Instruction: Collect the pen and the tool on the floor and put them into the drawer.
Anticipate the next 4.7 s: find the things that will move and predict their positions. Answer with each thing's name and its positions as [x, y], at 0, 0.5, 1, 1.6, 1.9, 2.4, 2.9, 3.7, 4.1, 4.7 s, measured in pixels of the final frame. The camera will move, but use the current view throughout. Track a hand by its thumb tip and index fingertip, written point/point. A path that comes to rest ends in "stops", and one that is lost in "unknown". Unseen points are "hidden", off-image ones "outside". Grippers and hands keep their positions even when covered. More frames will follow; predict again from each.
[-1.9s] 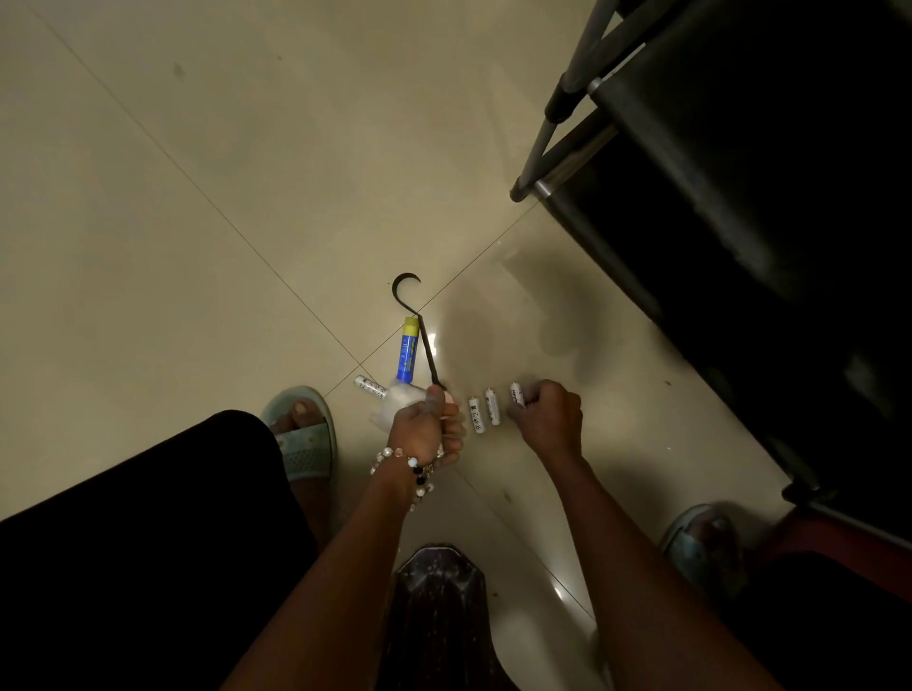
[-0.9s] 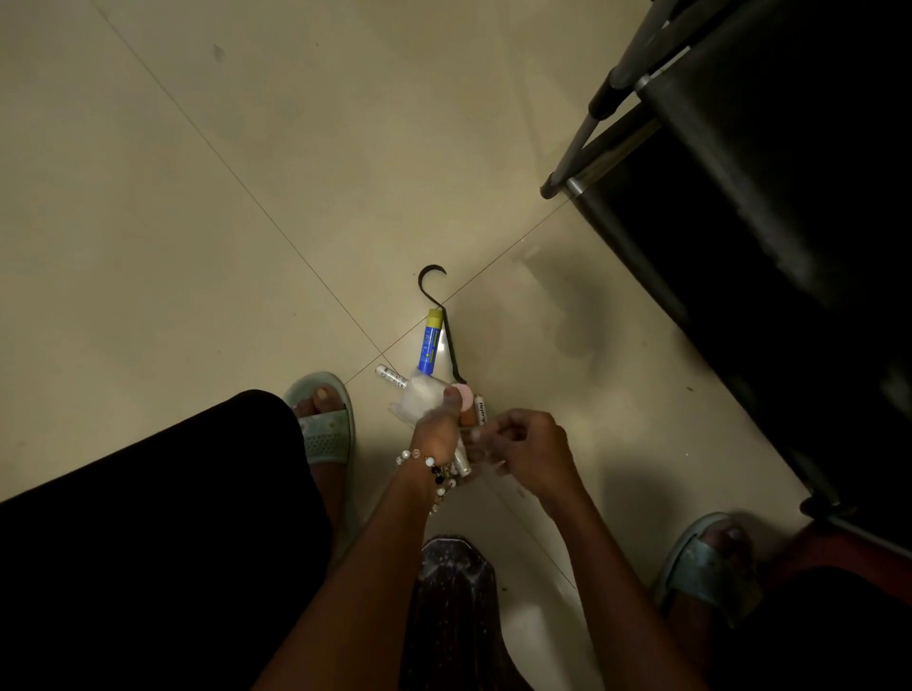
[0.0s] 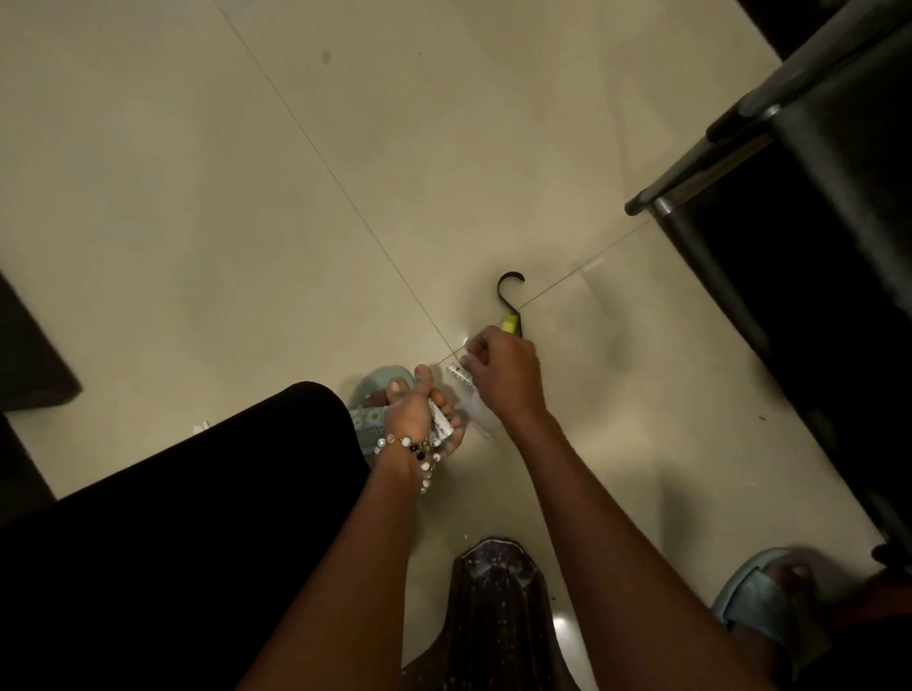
white battery: [460, 373] [465, 348] outside hidden hidden outside outside outside outside hidden
bunch of white batteries: [439, 422] [434, 414] [802, 542] hidden hidden outside outside outside hidden hidden
left hand: [426, 364]/[441, 401] [408, 362]/[439, 390] [853, 394]/outside unknown
right hand: [466, 354]/[473, 352] [463, 351]/[458, 328] outside unknown

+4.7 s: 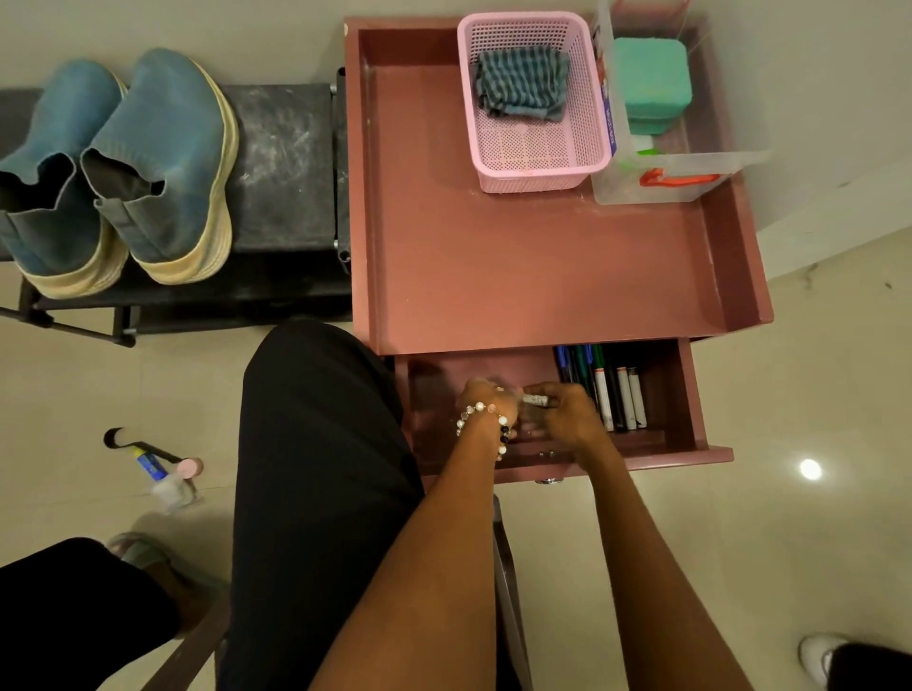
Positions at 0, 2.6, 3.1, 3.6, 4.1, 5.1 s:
right hand: [518, 411]/[518, 402] [506, 400]/[505, 384] unknown

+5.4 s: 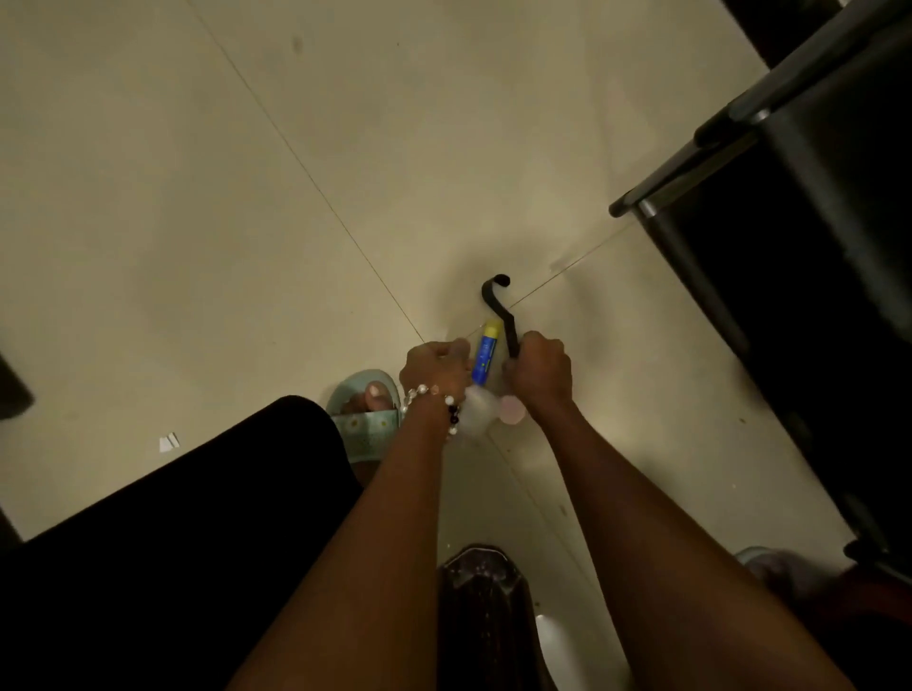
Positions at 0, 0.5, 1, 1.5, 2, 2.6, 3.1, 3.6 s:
black metal hook: [510, 322] [392, 321] [429, 335] [444, 371] [354, 359] [643, 482] hidden outside
blue glue stick with yellow cap: [484, 356] [483, 354] [449, 352] [457, 381] [376, 370] [712, 548] hidden outside
small round pink container: [510, 410] [510, 410] [510, 410] [516, 391] [409, 384] [805, 615] hidden outside
white plastic packet: [477, 410] [477, 410] [477, 410] [477, 410] [463, 412] outside hidden outside
left hand: [467, 335]/[474, 353] [403, 318]/[426, 335] [469, 337]/[467, 352] [491, 374]/[473, 392] [411, 360]/[395, 377] [863, 606]/[825, 656] unknown
right hand: [517, 356]/[525, 351] [481, 353]/[495, 358] [499, 373]/[496, 363] [510, 410]/[511, 369] [465, 428]/[454, 405] outside unknown

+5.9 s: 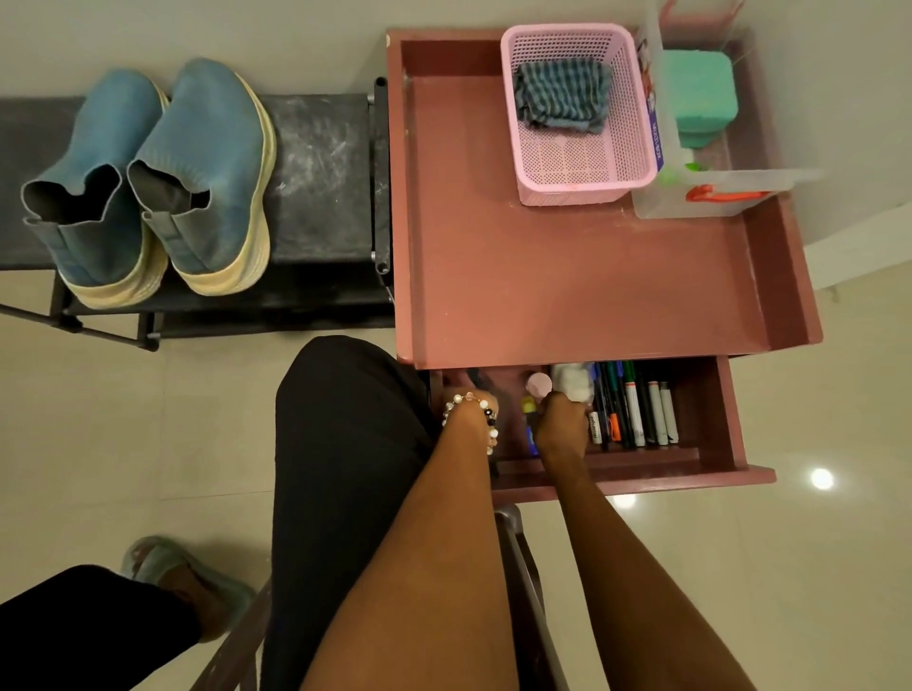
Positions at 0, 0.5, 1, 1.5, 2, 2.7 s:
reddish-brown drawer: [587, 426] [587, 426] [587, 426] [587, 426] [588, 423] [567, 372]
right hand: [538, 417]/[545, 414] [516, 439]/[503, 440] unknown

